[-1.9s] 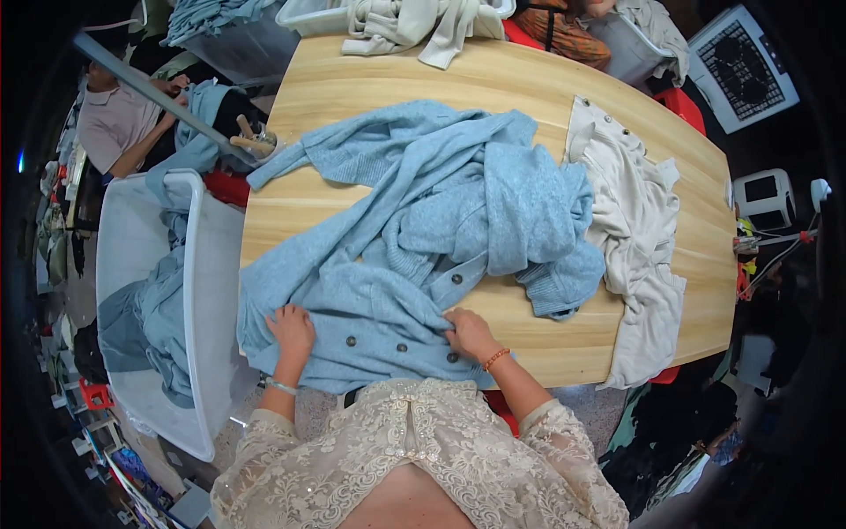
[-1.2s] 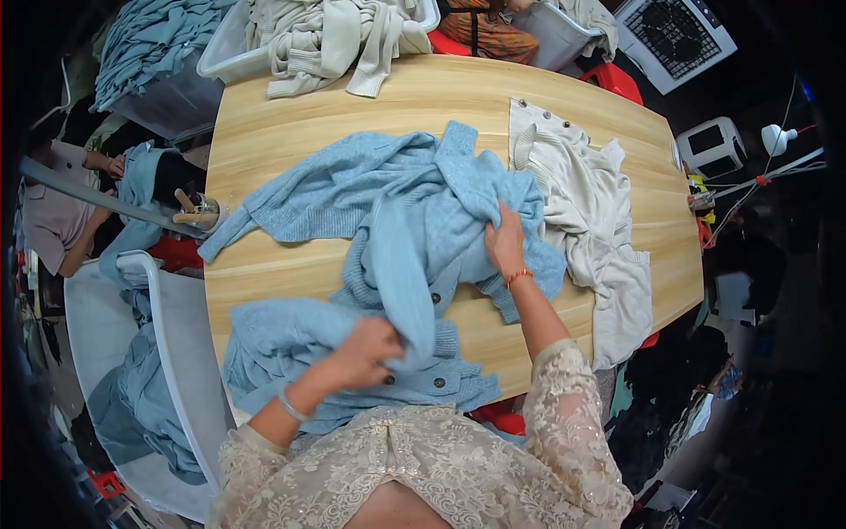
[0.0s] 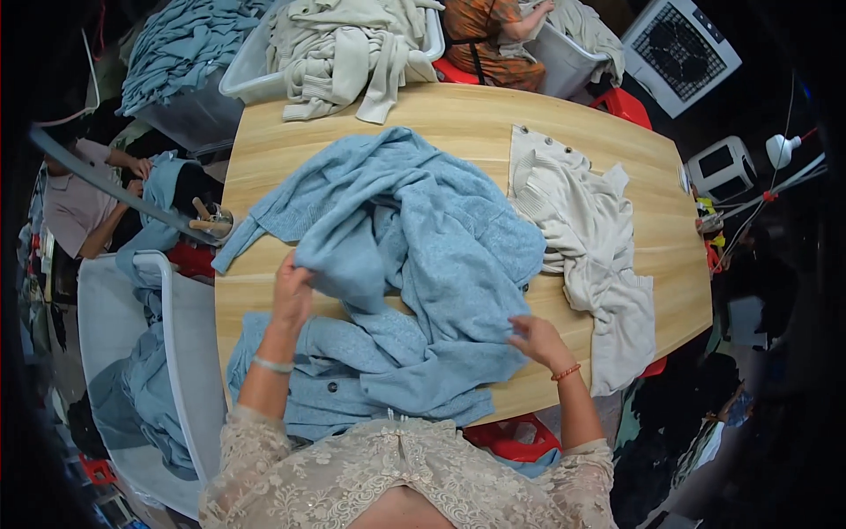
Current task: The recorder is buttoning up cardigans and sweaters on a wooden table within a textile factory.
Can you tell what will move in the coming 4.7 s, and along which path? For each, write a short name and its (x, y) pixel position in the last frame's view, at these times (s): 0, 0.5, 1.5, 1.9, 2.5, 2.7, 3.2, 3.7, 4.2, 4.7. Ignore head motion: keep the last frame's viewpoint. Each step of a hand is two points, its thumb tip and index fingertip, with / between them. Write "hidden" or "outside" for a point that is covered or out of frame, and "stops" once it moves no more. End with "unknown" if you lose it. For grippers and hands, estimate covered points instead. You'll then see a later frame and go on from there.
light blue knit cardigan: (436, 271) (358, 321) (397, 332) (654, 355) (311, 380) (292, 380) (295, 389) (295, 369) (305, 363) (324, 346)
left hand: (311, 265)/(314, 249) (226, 349)/(231, 341) (276, 140)/(285, 108) unknown
right hand: (513, 337)/(515, 318) (444, 294)/(443, 266) (552, 312)/(566, 298) (759, 361)/(772, 352) (344, 445)/(339, 429) (353, 440)/(338, 427) (438, 382)/(434, 377) (377, 409)/(370, 395) (431, 380)/(413, 369) (448, 279)/(448, 273)

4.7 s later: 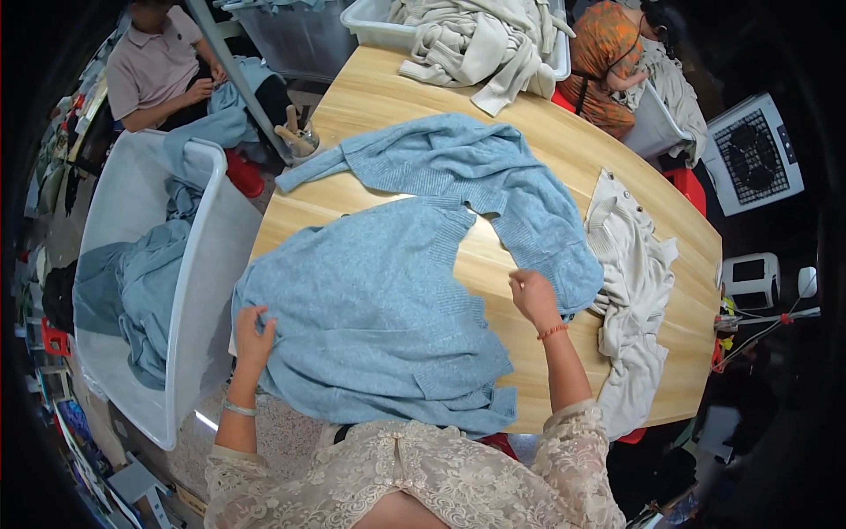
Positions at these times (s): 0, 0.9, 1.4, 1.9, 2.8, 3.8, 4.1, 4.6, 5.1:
light blue knit cardigan: (370, 304) (367, 285) (374, 281) (390, 282) (371, 321) (366, 303) (385, 308) (382, 306) (396, 311)
left hand: (270, 320)/(263, 312) (267, 294)/(268, 282) (297, 232)/(312, 211) (325, 242)/(336, 222) (301, 334)/(297, 330) (330, 350)/(329, 341) (324, 346)/(328, 336) (347, 298)/(351, 288) (349, 323)/(348, 321)
right hand: (512, 283)/(513, 278) (523, 268)/(525, 262) (447, 228)/(451, 214) (517, 176)/(507, 163) (492, 333)/(495, 330) (344, 349)/(344, 343) (345, 345)/(347, 346) (352, 340)/(352, 334) (354, 341)/(357, 334)

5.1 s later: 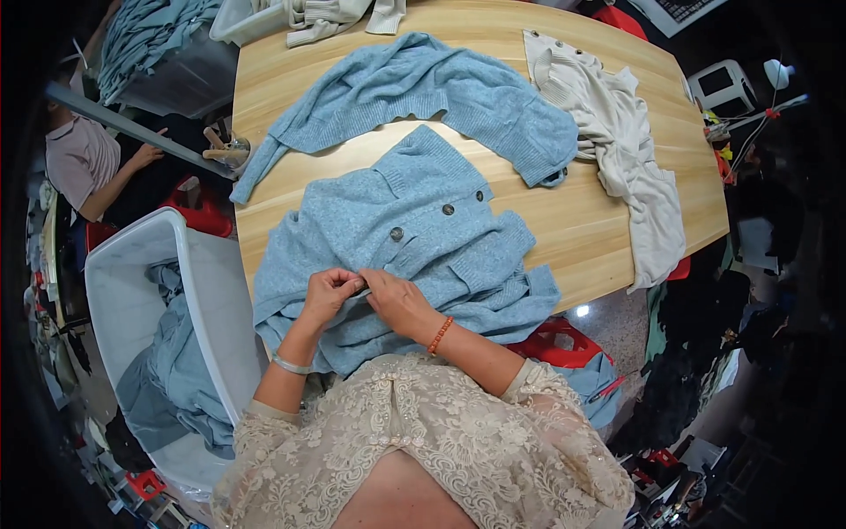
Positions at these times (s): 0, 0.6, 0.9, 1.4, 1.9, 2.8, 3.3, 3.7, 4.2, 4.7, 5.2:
light blue knit cardigan: (397, 245) (395, 241) (393, 244) (380, 241) (373, 245) (373, 251) (403, 229) (415, 226) (403, 233) (398, 238) (413, 234)
left hand: (360, 281)/(360, 280) (361, 285)/(364, 278) (366, 276)/(362, 267) (366, 273)/(364, 263) (367, 271)/(367, 270) (355, 282)/(357, 278) (394, 248)/(391, 235) (396, 247)/(396, 249) (395, 266)/(399, 253) (394, 260)/(397, 255) (400, 244)/(392, 241)
right hand: (373, 294)/(371, 285) (372, 293)/(367, 283) (381, 302)/(386, 296) (383, 296)/(383, 287) (373, 290)/(369, 269) (378, 287)/(375, 286) (415, 276)/(412, 274) (406, 267)/(404, 261) (411, 268)/(411, 255) (421, 262)/(410, 260) (466, 250)/(468, 247)

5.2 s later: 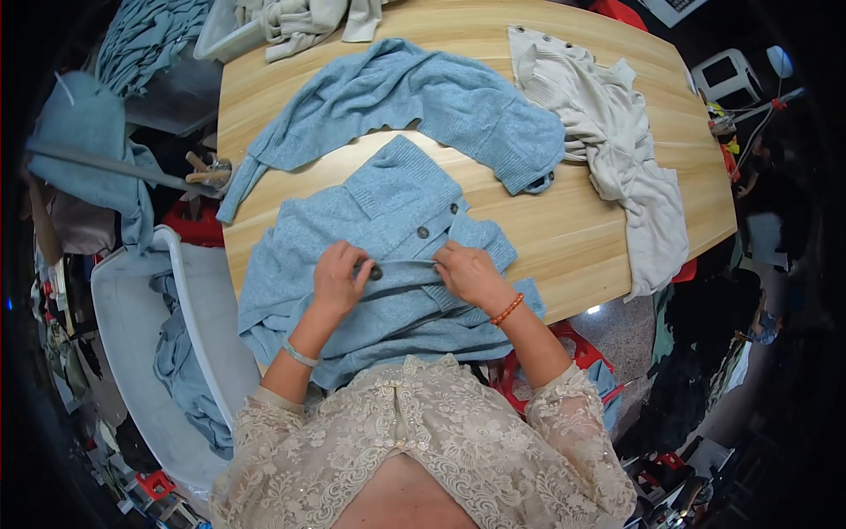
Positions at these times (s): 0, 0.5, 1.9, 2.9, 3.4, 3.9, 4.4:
light blue knit cardigan: (383, 251) (386, 242) (389, 232) (395, 228) (398, 234) (399, 228) (398, 226)
left hand: (370, 261)/(362, 259) (415, 244)/(414, 236) (417, 242)/(418, 241) (451, 219)/(451, 215) (454, 219)/(452, 219) (450, 215)/(450, 213) (450, 213)/(450, 211)
right hand: (438, 266)/(442, 263) (439, 263)/(438, 259) (447, 250)/(433, 243) (486, 229)/(482, 227) (470, 227)/(467, 224) (468, 225)/(464, 222) (468, 218)/(466, 215)

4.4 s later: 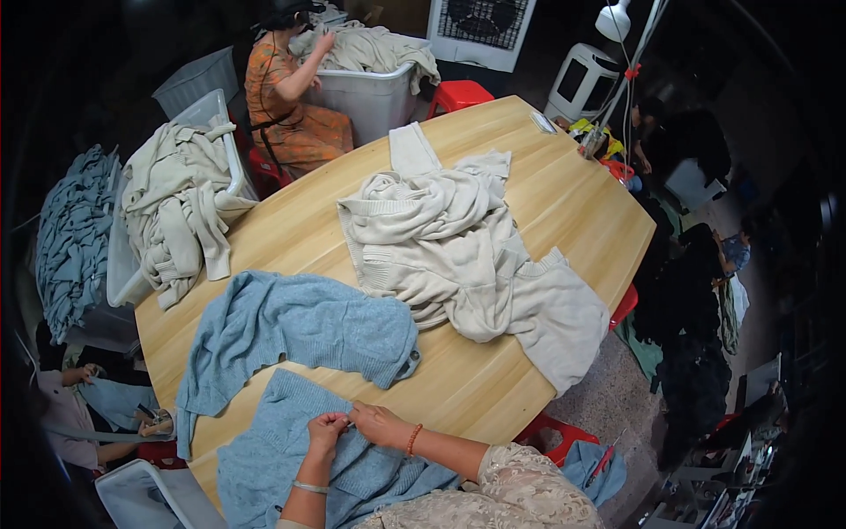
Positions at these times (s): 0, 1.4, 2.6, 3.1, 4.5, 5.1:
light blue knit cardigan: (304, 450) (307, 450) (319, 494) stops
light blue knit cardigan: (291, 321) (291, 321) (273, 325) (288, 381) (366, 316) (291, 462)
left hand: (346, 418)/(346, 417) (344, 425)/(347, 423) (319, 439)/(312, 430) (263, 423)/(254, 414) (218, 337)/(236, 305) outside
right hand: (359, 422)/(356, 419) (363, 420)/(355, 421) (318, 308)/(315, 295) (332, 395)/(332, 384) (525, 216)/(508, 201) (227, 449)/(191, 406)

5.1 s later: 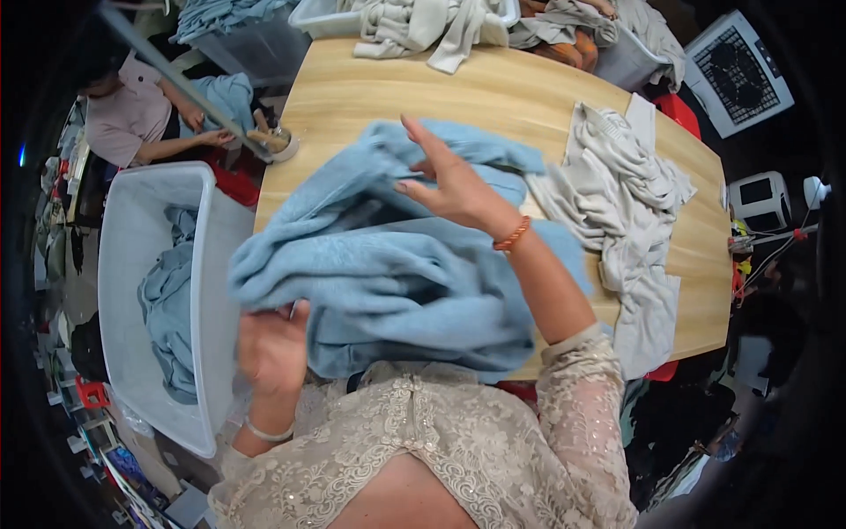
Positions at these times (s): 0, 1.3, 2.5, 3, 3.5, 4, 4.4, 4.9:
light blue knit cardigan: (403, 251) (371, 252) (414, 246) (402, 253) (377, 252) (379, 264) (383, 263) (389, 264)
left hand: (256, 314)/(260, 271) (306, 320)/(316, 309) (306, 195)/(308, 187) (289, 254)/(296, 237) (289, 236)/(301, 224) (306, 307)/(301, 292) (308, 317)/(306, 304) (312, 310)/(308, 297)
right hand: (413, 186)/(414, 122) (484, 286)/(482, 265) (502, 173)/(502, 168) (506, 257)/(503, 237) (507, 246)/(509, 236) (500, 286)/(510, 275) (485, 317)/(508, 275) (500, 293)/(508, 284)

